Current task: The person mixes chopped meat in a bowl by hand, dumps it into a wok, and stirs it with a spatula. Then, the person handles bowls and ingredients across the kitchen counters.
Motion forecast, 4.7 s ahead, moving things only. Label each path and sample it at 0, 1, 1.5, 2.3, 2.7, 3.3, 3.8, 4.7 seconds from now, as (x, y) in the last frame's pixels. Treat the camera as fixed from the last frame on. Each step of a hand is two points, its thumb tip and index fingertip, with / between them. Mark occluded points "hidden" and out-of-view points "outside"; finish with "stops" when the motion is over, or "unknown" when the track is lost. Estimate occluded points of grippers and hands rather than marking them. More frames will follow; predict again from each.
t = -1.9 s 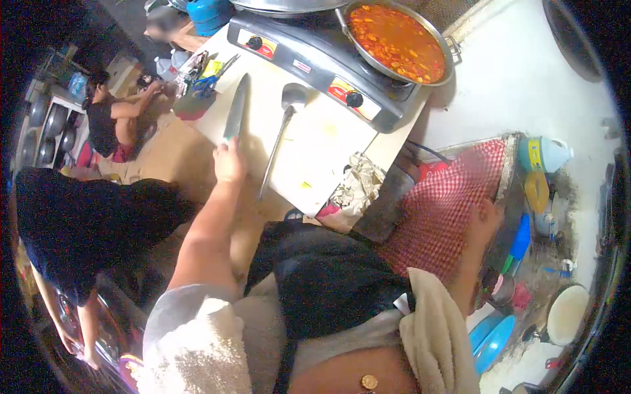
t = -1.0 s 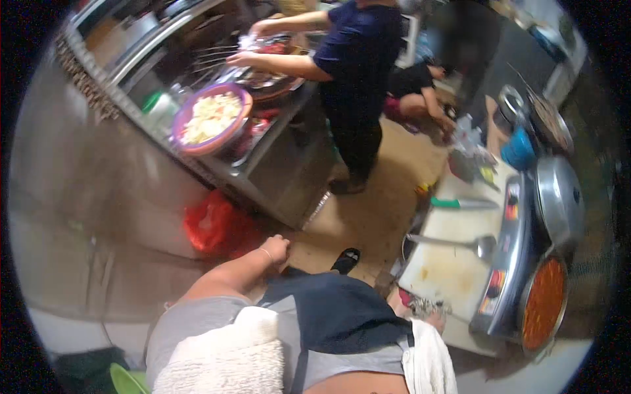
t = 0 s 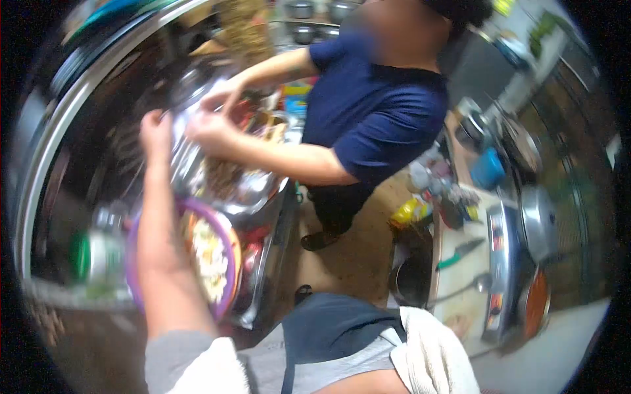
stainless steel mixing bowl: (200, 81) (200, 81) (200, 81) (200, 81) (200, 81) (188, 69) (184, 74) (184, 79)
left hand: (169, 113)/(161, 112) (170, 109)/(165, 111) (195, 84)/(191, 84) (190, 91)/(191, 92) (194, 95)/(195, 94) (189, 83)/(188, 80) (192, 78)/(187, 74) (141, 92)/(139, 91)
right hand: (450, 317)/(456, 314) (410, 291)/(414, 291) (332, 176)/(332, 170) (235, 100)/(224, 100) (239, 109)/(229, 106) (244, 120)/(226, 113) (255, 104)/(235, 126) (251, 105)/(243, 117)

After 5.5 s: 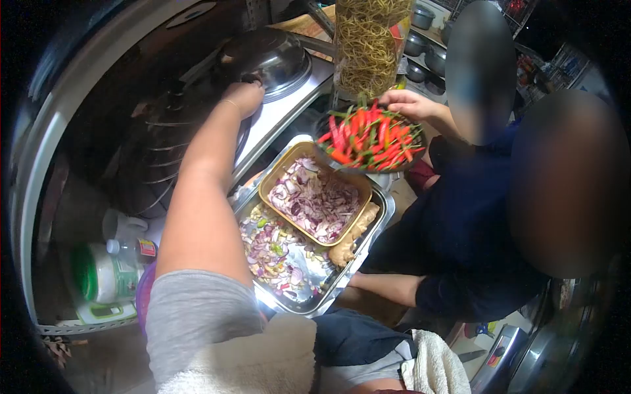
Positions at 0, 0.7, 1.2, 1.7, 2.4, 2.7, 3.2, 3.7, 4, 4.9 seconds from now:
long metal ladle: hidden hidden (443, 389) (443, 389) (443, 389) (443, 389) (443, 389) (443, 389) (445, 390) (476, 376)
stainless steel mixing bowl: (263, 59) (269, 46) (277, 47) (270, 57) (440, 362) (429, 388) outside outside outside outside
left hand: (259, 91)/(256, 91) (238, 52)/(237, 48) (240, 53)/(245, 48) (217, 75)/(226, 74) outside outside outside outside outside outside
right hand: (368, 126)/(360, 128) (383, 178)/(385, 170) (400, 287)/(403, 282) (399, 363)/(400, 362) (390, 393)/(388, 392) outside outside outside outside outside

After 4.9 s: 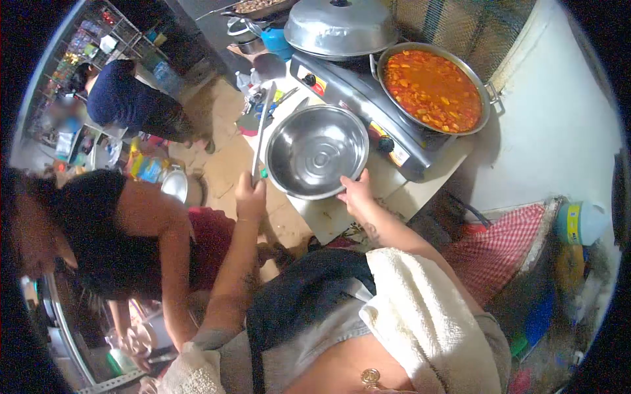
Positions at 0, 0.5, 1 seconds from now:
long metal ladle: (262, 130) (294, 136) (292, 149)
left hand: (259, 181)/(255, 180) (273, 192)/(269, 185) (252, 169)/(251, 161)
right hand: (341, 181)/(354, 169) (365, 237)/(362, 235) (378, 253)/(380, 249)

